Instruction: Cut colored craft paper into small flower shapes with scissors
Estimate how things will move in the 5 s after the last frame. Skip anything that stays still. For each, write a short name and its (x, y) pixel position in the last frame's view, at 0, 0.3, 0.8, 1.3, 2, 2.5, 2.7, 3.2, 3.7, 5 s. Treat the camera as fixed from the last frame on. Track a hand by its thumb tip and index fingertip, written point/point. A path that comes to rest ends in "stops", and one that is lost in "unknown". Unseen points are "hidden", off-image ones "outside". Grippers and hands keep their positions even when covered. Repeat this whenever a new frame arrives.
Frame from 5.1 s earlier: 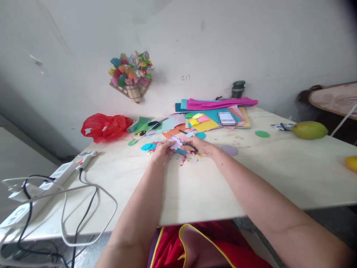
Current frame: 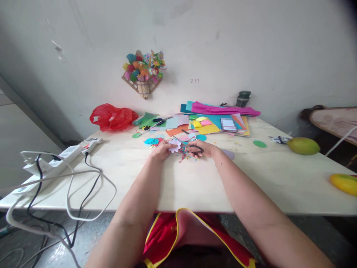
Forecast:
right hand: (185, 150)/(189, 152) (185, 150)/(189, 152) (185, 151)/(189, 152) (185, 152)/(187, 152) (184, 151)/(185, 152) (184, 149)/(188, 151) (183, 149)/(188, 151) (181, 149)/(185, 150) (179, 149)/(183, 149) (179, 150)/(180, 149)

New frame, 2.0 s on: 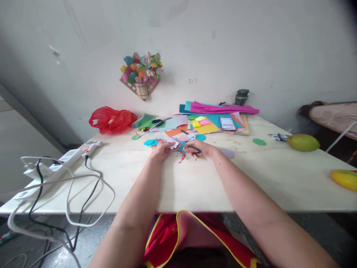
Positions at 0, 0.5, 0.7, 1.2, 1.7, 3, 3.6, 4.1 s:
black-handled scissors: (188, 147) (188, 147) (188, 146) (188, 147) (187, 147) (187, 146) (189, 140) (187, 138)
lavender paper flower: (173, 143) (174, 143) (174, 143) (176, 145) (176, 144) (176, 143) (178, 147) (180, 148)
left hand: (175, 143)/(174, 142) (175, 144)/(175, 143) (175, 144)/(175, 144) (176, 145)/(172, 145) (177, 144)/(176, 144) (176, 143)/(174, 143) (178, 145)/(174, 147) (180, 148)/(178, 149)
right hand: (184, 151)/(185, 152) (184, 149)/(187, 151) (182, 149)/(188, 151) (181, 150)/(185, 151) (178, 150)/(182, 150) (178, 151)/(180, 149) (182, 145)/(184, 142) (183, 145)/(184, 141)

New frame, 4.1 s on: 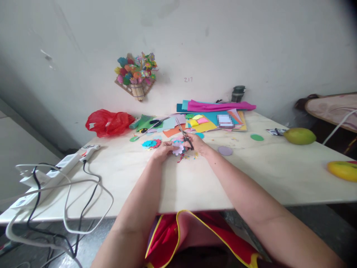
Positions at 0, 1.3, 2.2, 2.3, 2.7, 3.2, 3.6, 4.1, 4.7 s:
black-handled scissors: (185, 137) (187, 144) stops
left hand: (179, 148)/(177, 149) (174, 144)/(173, 144) (174, 147)/(174, 146) (174, 147)/(174, 146) (174, 146)/(174, 144) stops
right hand: (181, 145)/(182, 140) (183, 149)/(187, 150) (184, 152)/(188, 152) (185, 152)/(187, 153) (185, 152)/(186, 152) stops

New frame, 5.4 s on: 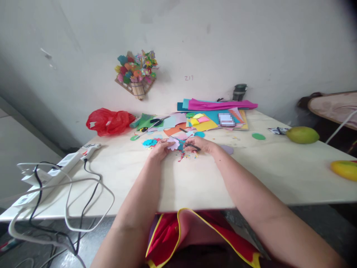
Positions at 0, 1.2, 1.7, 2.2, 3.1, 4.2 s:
lavender paper flower: (173, 144) (176, 144) (176, 144) (176, 143) (178, 139) (179, 138)
right hand: (184, 150)/(184, 150) (180, 149)/(181, 148) (180, 148)/(181, 148) (180, 149)/(181, 148) (188, 147)/(185, 142) (183, 140)/(182, 142)

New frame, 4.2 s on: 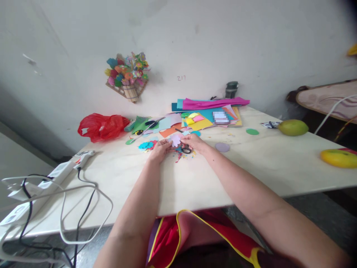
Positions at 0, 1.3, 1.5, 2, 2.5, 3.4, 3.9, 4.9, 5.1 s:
lavender paper flower: (175, 139) (176, 140) (176, 142) (176, 141) (177, 140) (180, 139) (198, 133) hidden hidden
left hand: (174, 142)/(172, 143) (175, 143)/(172, 144) (175, 144)/(173, 145) (174, 147)/(174, 143) (174, 147)/(172, 144) (173, 141)/(173, 141) (174, 144)/(172, 141) (168, 138)/(166, 138) (167, 137)/(165, 138)
right hand: (179, 140)/(179, 143) (180, 143)/(177, 135) (179, 144)/(174, 138) (181, 141)/(176, 141) (182, 141)/(176, 141) (184, 141)/(179, 140) (202, 134)/(197, 131) (184, 136)/(183, 133) (183, 139)/(185, 138)

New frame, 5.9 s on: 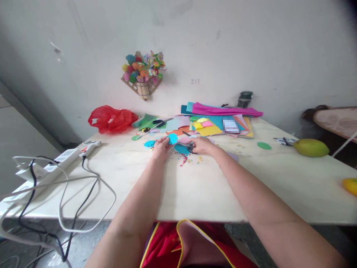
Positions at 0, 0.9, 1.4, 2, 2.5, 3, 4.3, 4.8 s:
black-handled scissors: (190, 147) (189, 138) (190, 139) (189, 138) (190, 140) (187, 143) stops
blue paper flower: (173, 138) (171, 139) (179, 142) (179, 144) (175, 139) stops
left hand: (171, 136)/(168, 138) (168, 136)/(165, 139) (178, 139)/(176, 141) (183, 144)/(181, 145) (179, 140)/(177, 139) (175, 138)/(174, 137) stops
right hand: (192, 150)/(187, 144) (186, 139)/(186, 144) (184, 142)/(185, 138) (185, 144)/(186, 138) (184, 140)/(185, 141) (182, 145)/(183, 143) stops

